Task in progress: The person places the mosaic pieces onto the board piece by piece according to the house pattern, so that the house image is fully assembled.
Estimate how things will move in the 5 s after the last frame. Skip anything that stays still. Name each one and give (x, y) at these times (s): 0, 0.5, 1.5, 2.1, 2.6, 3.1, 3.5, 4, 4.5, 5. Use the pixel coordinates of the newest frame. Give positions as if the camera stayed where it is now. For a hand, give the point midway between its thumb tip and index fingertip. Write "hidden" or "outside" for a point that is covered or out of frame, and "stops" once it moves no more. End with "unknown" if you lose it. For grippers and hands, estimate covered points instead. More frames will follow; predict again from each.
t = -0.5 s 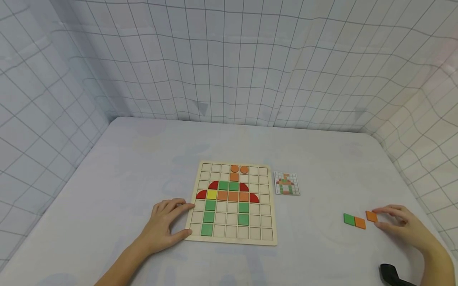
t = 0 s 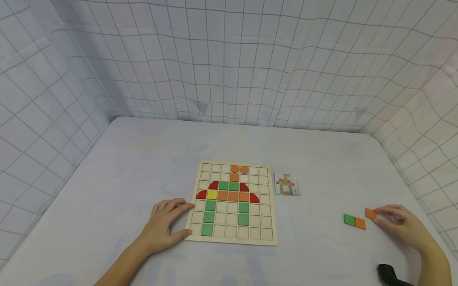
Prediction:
orange square tile: (371, 214) (358, 195) (276, 188) (235, 210) (221, 227) (220, 230) stops
right hand: (366, 215) (353, 198) (272, 191) (231, 211) (216, 227) (215, 231) (216, 231) (215, 230) (253, 196) (305, 196)

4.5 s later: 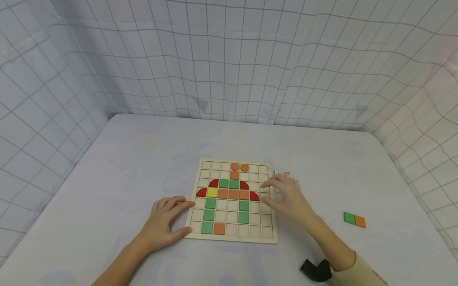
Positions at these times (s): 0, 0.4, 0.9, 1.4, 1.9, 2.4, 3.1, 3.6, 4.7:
orange square tile: (360, 222) (360, 222) (360, 222) (360, 222) (361, 221) (347, 203) (282, 198) (247, 214) (231, 229)
right hand: (254, 194) (305, 194) (337, 211) (352, 222) (354, 223) (340, 205) (276, 201) (240, 216) (225, 231)

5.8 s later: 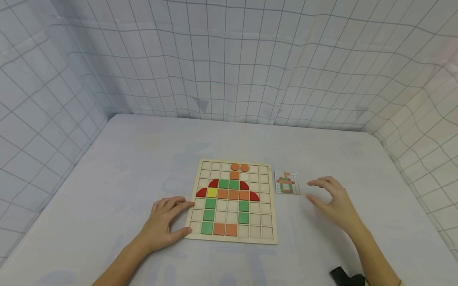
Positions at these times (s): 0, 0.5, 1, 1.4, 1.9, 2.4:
green square tile: (349, 218) (349, 218) (349, 218) (349, 217) (346, 207) (304, 195)
right hand: (300, 192) (339, 203) (342, 215) (342, 220) (338, 211) (302, 198)

